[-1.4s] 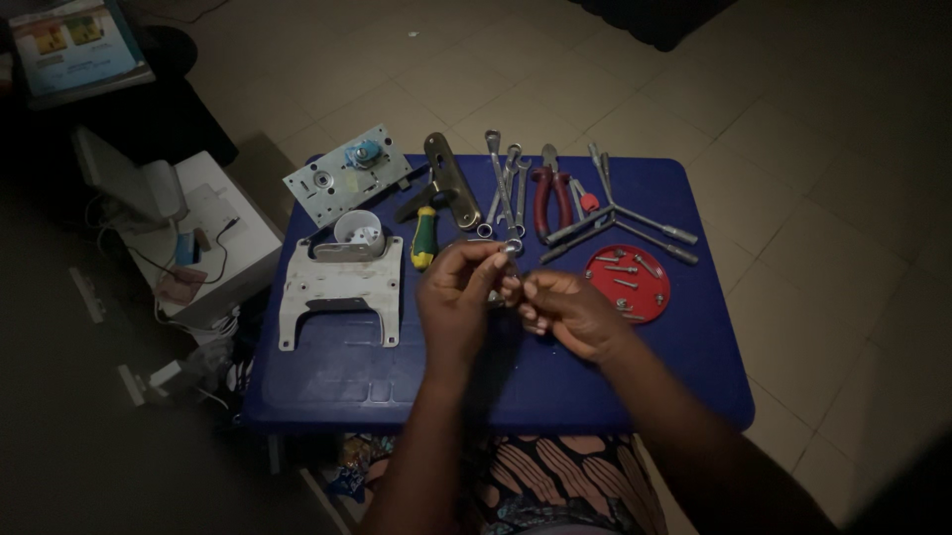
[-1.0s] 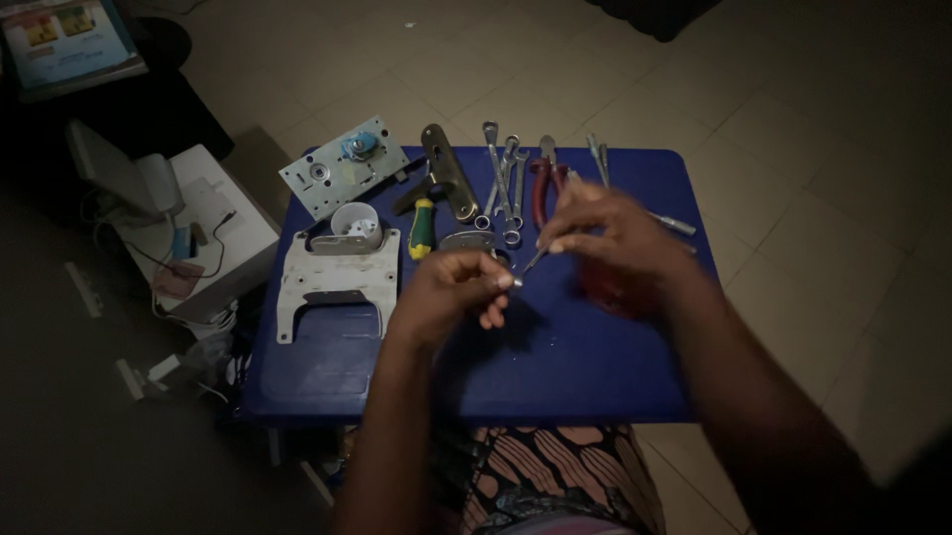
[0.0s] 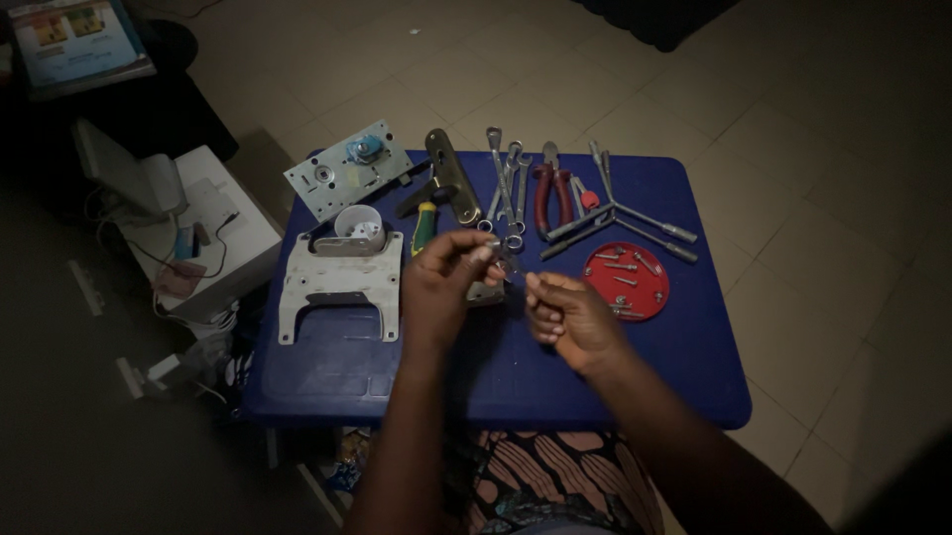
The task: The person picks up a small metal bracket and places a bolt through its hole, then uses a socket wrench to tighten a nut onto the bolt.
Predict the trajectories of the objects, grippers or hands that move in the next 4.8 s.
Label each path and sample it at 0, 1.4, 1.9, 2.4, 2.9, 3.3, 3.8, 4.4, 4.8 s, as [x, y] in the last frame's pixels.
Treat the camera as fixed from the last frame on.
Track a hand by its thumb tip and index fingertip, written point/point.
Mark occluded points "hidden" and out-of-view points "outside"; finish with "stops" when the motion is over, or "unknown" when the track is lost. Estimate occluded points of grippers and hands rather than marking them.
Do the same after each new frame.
small silver combination wrench: [521, 275] [529, 276] [520, 284] [536, 257] [535, 246] [529, 265] [529, 275] [540, 281] [558, 291]
small silver bolt: [495, 257] [495, 265] [501, 260] [508, 283] [495, 259] [499, 246] [503, 267] [513, 302] [520, 298]
left hand: [488, 251]/[490, 239] [476, 250]/[484, 238] [494, 259]/[497, 248] [499, 277]/[506, 278] [482, 240]/[491, 239] [489, 243]/[495, 230] [495, 265]/[501, 259] [502, 300]/[507, 298] [516, 293]/[512, 295]
right hand: [534, 276]/[538, 301] [541, 277]/[544, 293] [530, 285]/[535, 307] [550, 253]/[555, 242] [546, 250]/[557, 235] [540, 266]/[541, 280] [538, 280]/[542, 289] [551, 286]/[555, 259] [576, 297]/[580, 286]

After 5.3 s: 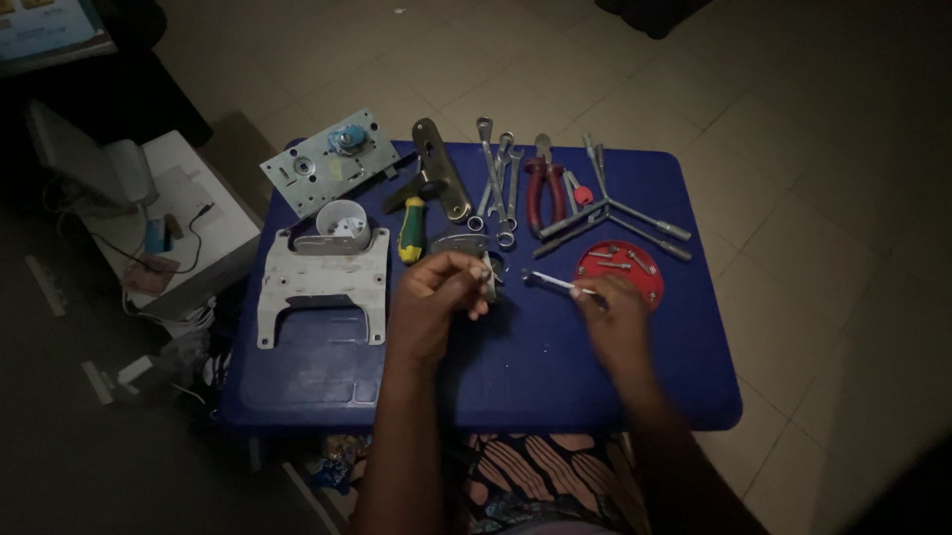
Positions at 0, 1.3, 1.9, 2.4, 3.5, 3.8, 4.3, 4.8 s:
small silver bolt: [486, 279] [504, 272] [504, 279] [504, 277] [510, 276] [510, 278] stops
left hand: [477, 269]/[484, 272] [495, 274]/[498, 264] [498, 282]/[502, 269] [502, 282]/[504, 268] [504, 283]/[506, 268] stops
right hand: [576, 290]/[574, 286] [518, 269]/[497, 283] [516, 276]/[502, 281] [520, 278]/[506, 273] [524, 282]/[516, 271] [525, 278]/[517, 286] [523, 285]/[515, 278] [521, 292]/[527, 277]

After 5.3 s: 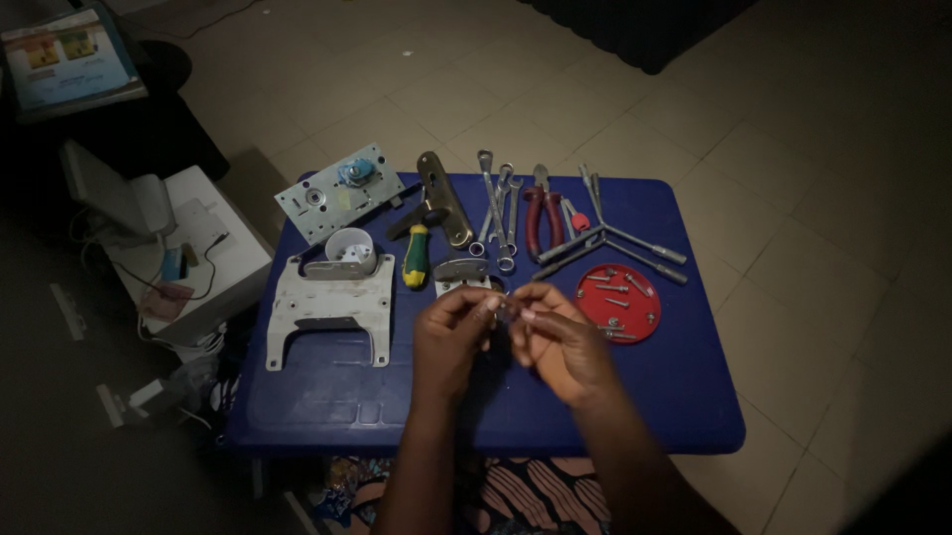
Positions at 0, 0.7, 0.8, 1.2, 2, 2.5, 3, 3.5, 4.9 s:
grey U-shaped metal bracket with rounded slotted sides: [463, 278] [463, 278] [463, 278] [463, 278] [442, 321] [450, 320] [434, 360] [409, 378] [393, 386]
left hand: [494, 301]/[500, 299] [479, 296]/[480, 291] [461, 295]/[463, 294] [442, 307]/[423, 289] [464, 333]/[431, 282] [448, 315]/[431, 299] [468, 322]/[465, 302] [476, 327]/[476, 316] [451, 314]/[456, 310]
right hand: [532, 307]/[522, 299] [526, 314]/[513, 313] [528, 308]/[516, 306] [514, 306]/[511, 299] [505, 313]/[502, 311] [515, 314]/[510, 309] [510, 336]/[507, 327] [489, 328]/[491, 319] [482, 319]/[481, 326]

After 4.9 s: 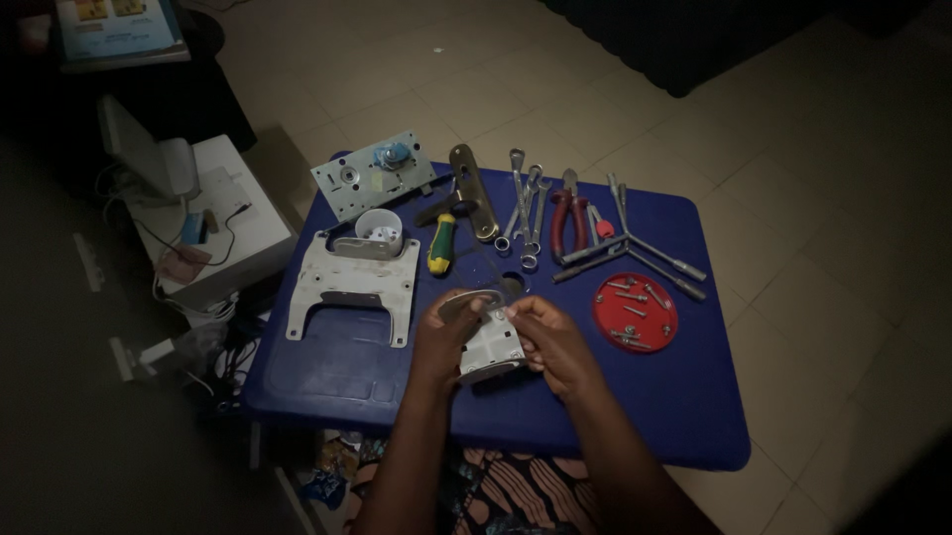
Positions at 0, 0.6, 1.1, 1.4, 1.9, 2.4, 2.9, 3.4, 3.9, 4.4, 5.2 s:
grey U-shaped metal bracket with rounded slotted sides: [488, 339] [489, 342] [494, 352] [491, 345] [461, 331] [505, 333] [519, 309] [491, 302] stops
left hand: [482, 301]/[486, 299] [486, 303]/[487, 302] [498, 316]/[494, 309] [486, 311]/[483, 306] [459, 292]/[478, 288] [485, 305]/[508, 298] [459, 302]/[503, 291] [441, 290]/[489, 273] stops
right hand: [512, 310]/[509, 317] [507, 316]/[504, 324] [501, 329]/[503, 324] [515, 314]/[506, 319] [532, 308]/[521, 315] [574, 280]/[570, 278] [571, 274]/[568, 278] [552, 283]/[556, 279] [526, 316]/[531, 307] [535, 318]/[537, 317] [531, 316]/[533, 307]

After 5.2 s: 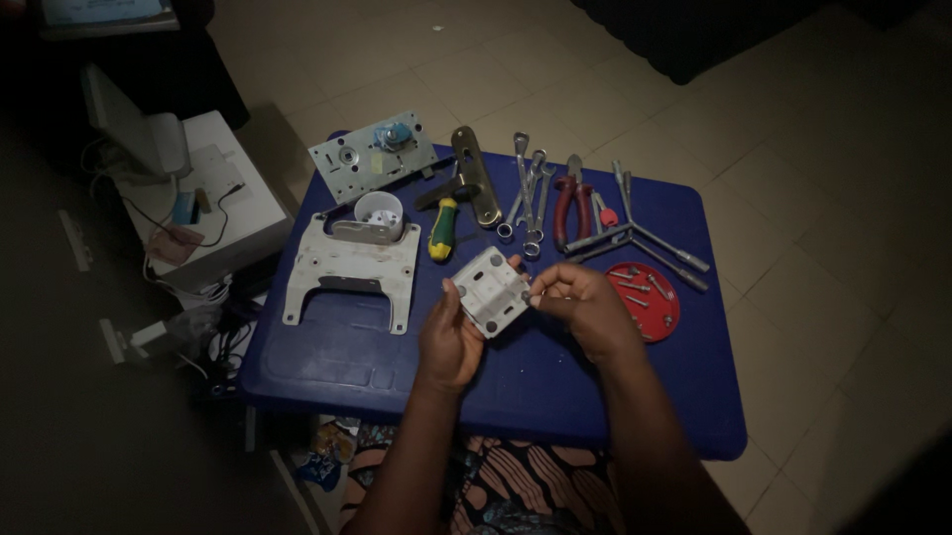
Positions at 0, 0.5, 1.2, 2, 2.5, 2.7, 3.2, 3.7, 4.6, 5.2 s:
grey U-shaped metal bracket with rounded slotted sides: [492, 291] [488, 292] [490, 287] [492, 285] [490, 285] [490, 285] [494, 290] [511, 274] [491, 274] [473, 281]
left hand: [446, 277]/[493, 264] [439, 276]/[493, 262] [443, 274]/[493, 259] [447, 278]/[489, 256] [458, 287]/[497, 259] [461, 287]/[497, 260] [453, 282]/[498, 261] [511, 310]/[495, 269] [493, 302]/[481, 267] [488, 302]/[462, 259]
right hand: [532, 304]/[534, 294] [525, 295]/[525, 300] [524, 288]/[526, 293] [545, 274]/[528, 289] [538, 279]/[528, 287] [535, 282]/[526, 288] [537, 295]/[542, 286] [530, 301]/[541, 298] [491, 313]/[505, 314] [497, 321]/[508, 314]

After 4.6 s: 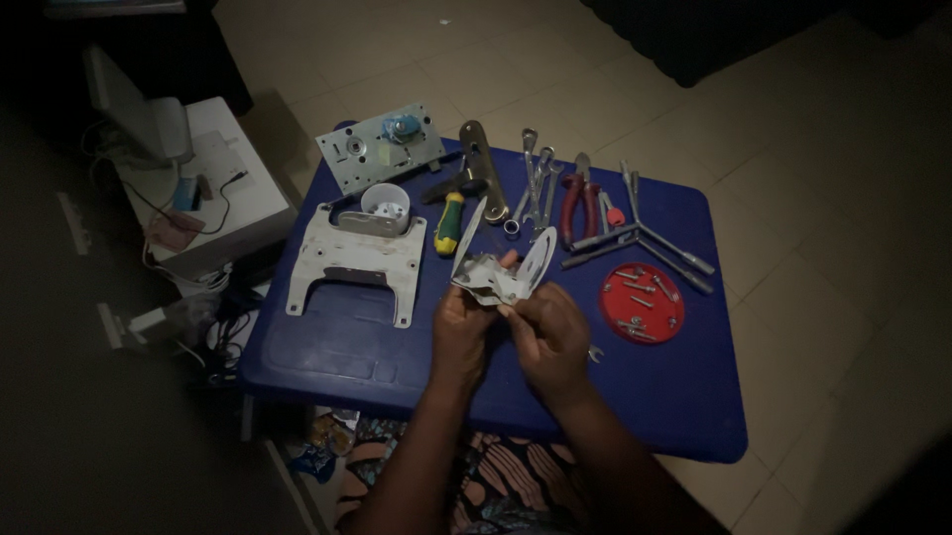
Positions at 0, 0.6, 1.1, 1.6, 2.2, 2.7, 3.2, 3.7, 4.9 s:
grey U-shaped metal bracket with rounded slotted sides: [501, 267] [484, 275] [480, 286] [506, 294] stops
small silver bolt: hidden hidden [512, 300] [513, 285] [513, 269] [514, 271] [515, 274] [507, 270] [515, 272]
left hand: [504, 296]/[491, 261] [499, 295]/[473, 252] [486, 293]/[457, 259] [491, 292]/[486, 259] [469, 274]/[490, 273] [466, 275]/[494, 282] [480, 279]/[498, 284] [461, 269]/[488, 272] [472, 271]/[499, 277]
right hand: [503, 307]/[517, 308] [507, 315]/[520, 308] [514, 315]/[518, 301] [550, 290]/[553, 288] [522, 266]/[518, 270] [523, 266]/[524, 274] [524, 270]/[530, 272] [550, 263]/[548, 256] [516, 274]/[525, 269]

